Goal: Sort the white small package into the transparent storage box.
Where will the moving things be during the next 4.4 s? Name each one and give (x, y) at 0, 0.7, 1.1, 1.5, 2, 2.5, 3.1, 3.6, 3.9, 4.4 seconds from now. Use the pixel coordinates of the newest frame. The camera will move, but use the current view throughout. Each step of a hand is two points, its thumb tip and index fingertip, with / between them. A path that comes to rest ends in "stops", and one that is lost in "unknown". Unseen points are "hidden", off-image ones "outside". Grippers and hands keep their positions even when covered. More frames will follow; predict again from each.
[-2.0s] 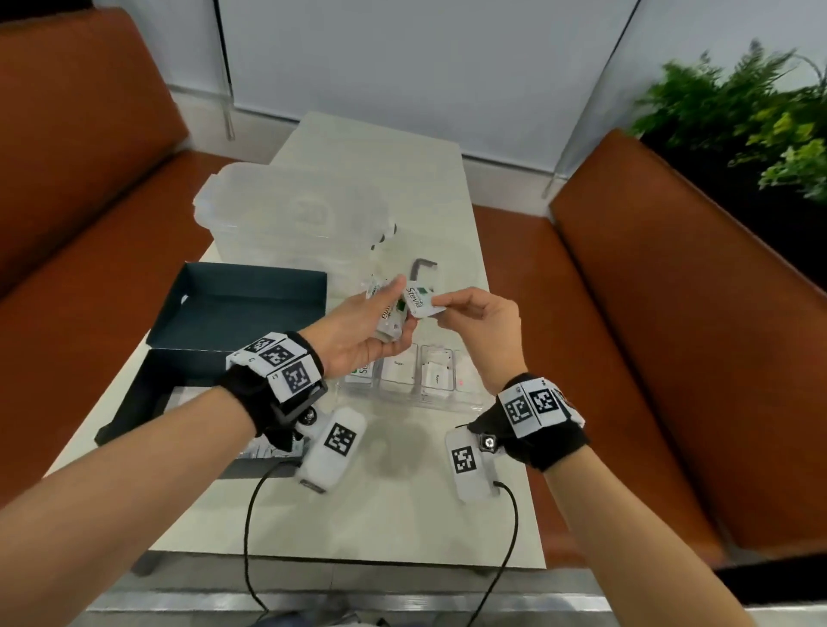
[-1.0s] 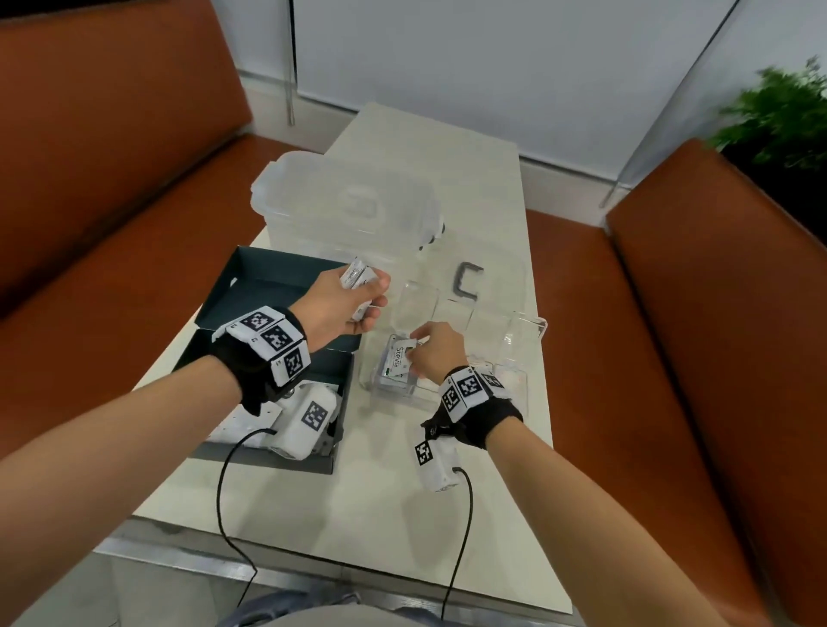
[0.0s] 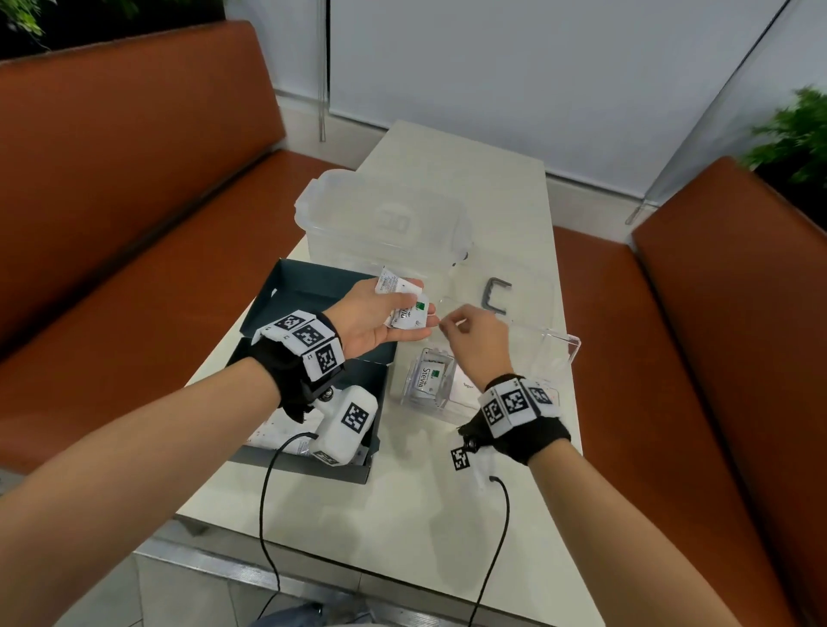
bunch of small white packets: (392, 286) (394, 297) (390, 302) (386, 303) (401, 325) (427, 314) (455, 321) (450, 321) (457, 347) (473, 359)
white Stevia packet with green logo: (410, 314) (450, 317) (435, 373) (429, 378) (427, 378) (433, 384) (433, 384) (433, 384) (433, 384) hidden
small white paper packet: hidden (421, 317) (417, 324) (414, 325) (428, 322) (455, 340) (519, 395) (507, 399) stops
left hand: (415, 301)/(424, 289) (420, 303)/(429, 302) (414, 311)/(422, 307) (410, 312)/(419, 307) (421, 309)/(432, 310) (444, 337)/(453, 317) (473, 342)/(478, 329) (471, 336)/(475, 330) (470, 331)/(483, 334) (507, 326)/(506, 347)
right hand: (446, 319)/(443, 325) (465, 311)/(465, 306) (443, 358)/(453, 353) (440, 370)/(444, 358) (438, 383)/(432, 367) (463, 312)/(463, 306) (526, 380)/(519, 379) (517, 391)/(508, 392) (518, 358)/(511, 354) (513, 333)/(505, 335)

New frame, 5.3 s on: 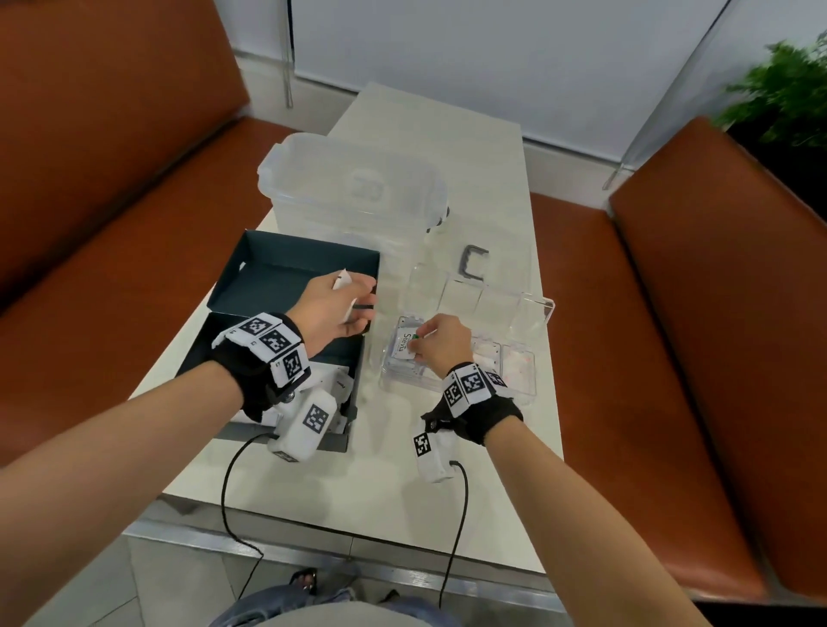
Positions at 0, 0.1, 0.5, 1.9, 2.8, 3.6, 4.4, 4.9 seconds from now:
bunch of small white packets: (345, 290) (344, 290) (360, 301) (417, 313) hidden hidden hidden hidden
left hand: (370, 284)/(375, 283) (369, 284)/(375, 285) (364, 265)/(388, 285) (434, 321)/(434, 319) (446, 354)/(445, 343) (222, 343)/(218, 303) (193, 364)/(204, 338) (194, 364)/(204, 336)
right hand: (411, 344)/(418, 337) (411, 344)/(416, 338) (415, 345)/(415, 341) (459, 346)/(469, 341) (457, 361)/(456, 353) (296, 391)/(285, 360) (270, 412)/(266, 395) (269, 413)/(254, 403)

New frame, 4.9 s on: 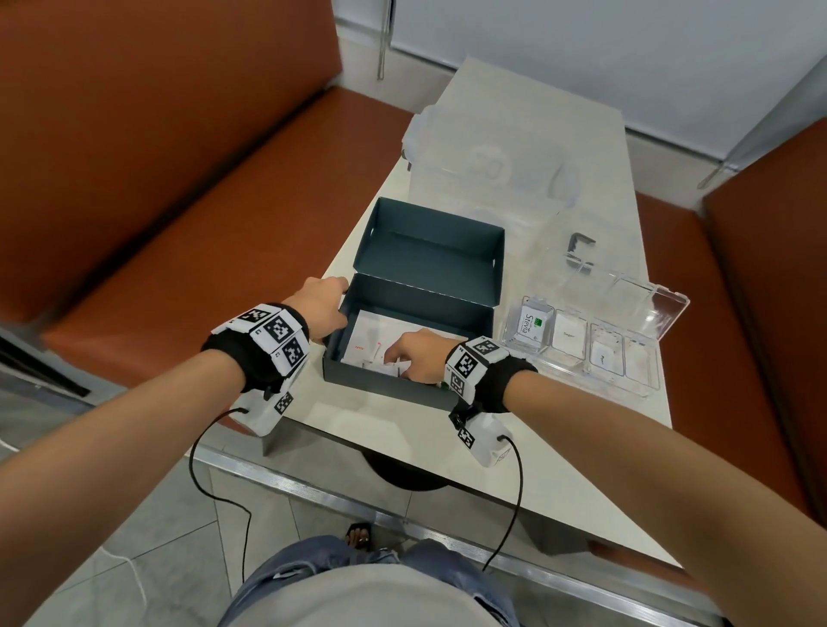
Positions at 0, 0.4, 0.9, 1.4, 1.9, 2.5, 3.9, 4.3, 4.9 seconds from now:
bunch of small white packets: (392, 366) (387, 358) (457, 270) (557, 255) (598, 263) (558, 252) (541, 260) (572, 261) (578, 276)
white Stevia packet with green logo: hidden hidden hidden hidden (653, 270) (605, 281) (551, 326) stops
small white paper packet: hidden hidden hidden hidden hidden hidden hidden (626, 273) (643, 339)
left hand: (339, 317)/(344, 293) (338, 317)/(342, 292) (377, 270)/(366, 246) (580, 235)/(592, 251) (639, 289)/(628, 280) (587, 276)/(575, 269) (545, 274)/(560, 261) (600, 293)/(595, 275) (603, 298)/(597, 294)
right hand: (403, 371)/(385, 361) (405, 367)/(390, 346) (453, 281)/(452, 262) (559, 252)/(552, 244) (636, 274)/(637, 266) (622, 279)/(616, 259) (572, 282)/(562, 282) (604, 269)/(602, 266) (641, 332)/(631, 328)

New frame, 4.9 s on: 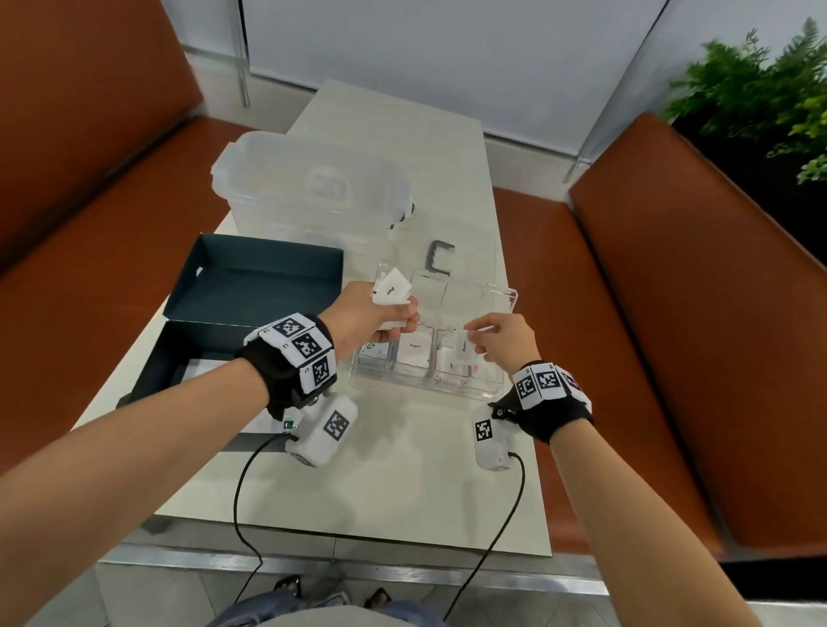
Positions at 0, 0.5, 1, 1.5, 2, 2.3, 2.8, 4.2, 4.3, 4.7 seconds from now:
bunch of small white packets: (392, 290) (387, 285) (386, 288) (392, 272) (389, 279) (402, 284) (398, 300) (401, 308) (401, 307) (397, 295)
small white paper packet: (460, 341) (451, 357) (450, 357) (450, 357) (450, 357) (450, 357) hidden hidden hidden hidden
small white paper packet: hidden hidden hidden hidden (428, 294) (445, 310) (454, 356) hidden hidden hidden
left hand: (416, 308)/(415, 305) (412, 305)/(410, 302) (393, 295)/(404, 290) (418, 298)/(416, 285) (412, 293)/(411, 287) (424, 296)/(421, 298) (402, 303)/(410, 300) (402, 319)/(413, 306) (407, 317)/(413, 307) (426, 304)/(424, 304)
right hand: (476, 331)/(468, 329) (461, 355)/(459, 347) (460, 343)/(456, 344) (422, 274)/(417, 273) (441, 286)/(436, 282) (450, 304)/(447, 292) (468, 358)/(469, 348) (467, 343)/(462, 340) (463, 348)/(460, 343) (434, 309)/(437, 318)

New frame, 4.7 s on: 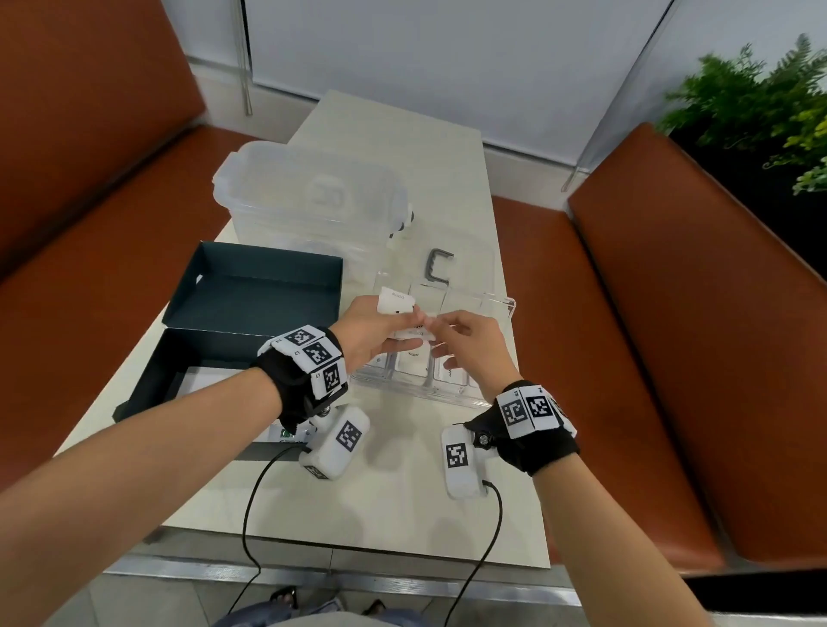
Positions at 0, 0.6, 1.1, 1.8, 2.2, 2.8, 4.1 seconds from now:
bunch of small white packets: (395, 304) (399, 319) (415, 341) (418, 358) stops
small white paper packet: (417, 332) (454, 358) (449, 366) stops
left hand: (425, 313)/(422, 313) (402, 310)/(413, 314) (402, 321)/(411, 320) (411, 361)/(417, 344) (410, 372)/(418, 329) (417, 327)/(402, 320) (408, 369)/(421, 344)
right hand: (432, 318)/(435, 326) (475, 345)/(466, 346) (467, 352)/(460, 354) (461, 372)/(456, 358) (436, 339)/(438, 332) (448, 332)/(446, 338) (454, 369)/(453, 357)

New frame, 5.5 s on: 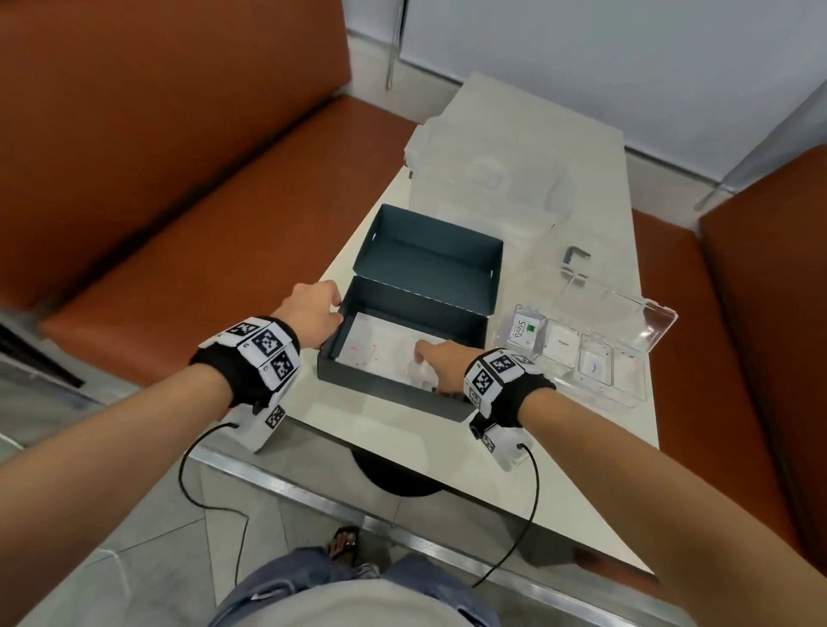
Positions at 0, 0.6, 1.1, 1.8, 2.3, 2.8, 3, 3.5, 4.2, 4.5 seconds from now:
bunch of small white packets: (424, 372) (425, 370) (458, 305) (529, 269) (485, 280) (486, 276) (494, 280) (504, 275) (576, 320) (581, 322)
white Stevia packet with green logo: hidden hidden hidden (567, 284) (530, 326) (529, 330) (525, 331) (537, 328) hidden hidden
white packet with red print: hidden hidden hidden hidden hidden hidden hidden (522, 285) (655, 358) (634, 372)
left hand: (337, 312)/(335, 303) (335, 313)/(336, 303) (446, 264)/(440, 262) (555, 270)/(548, 261) (507, 275)/(503, 270) (506, 270)/(503, 266) (504, 264)/(512, 265) (520, 288)/(531, 268) (577, 324)/(585, 294) (586, 327)/(594, 300)
right hand: (436, 387)/(422, 359) (424, 379)/(416, 361) (456, 295)/(445, 291) (555, 270)/(563, 257) (533, 313)/(535, 313) (528, 316)/(531, 309) (522, 333)/(520, 324) (559, 273)/(550, 283) (658, 353)/(655, 349) (640, 368)/(634, 367)

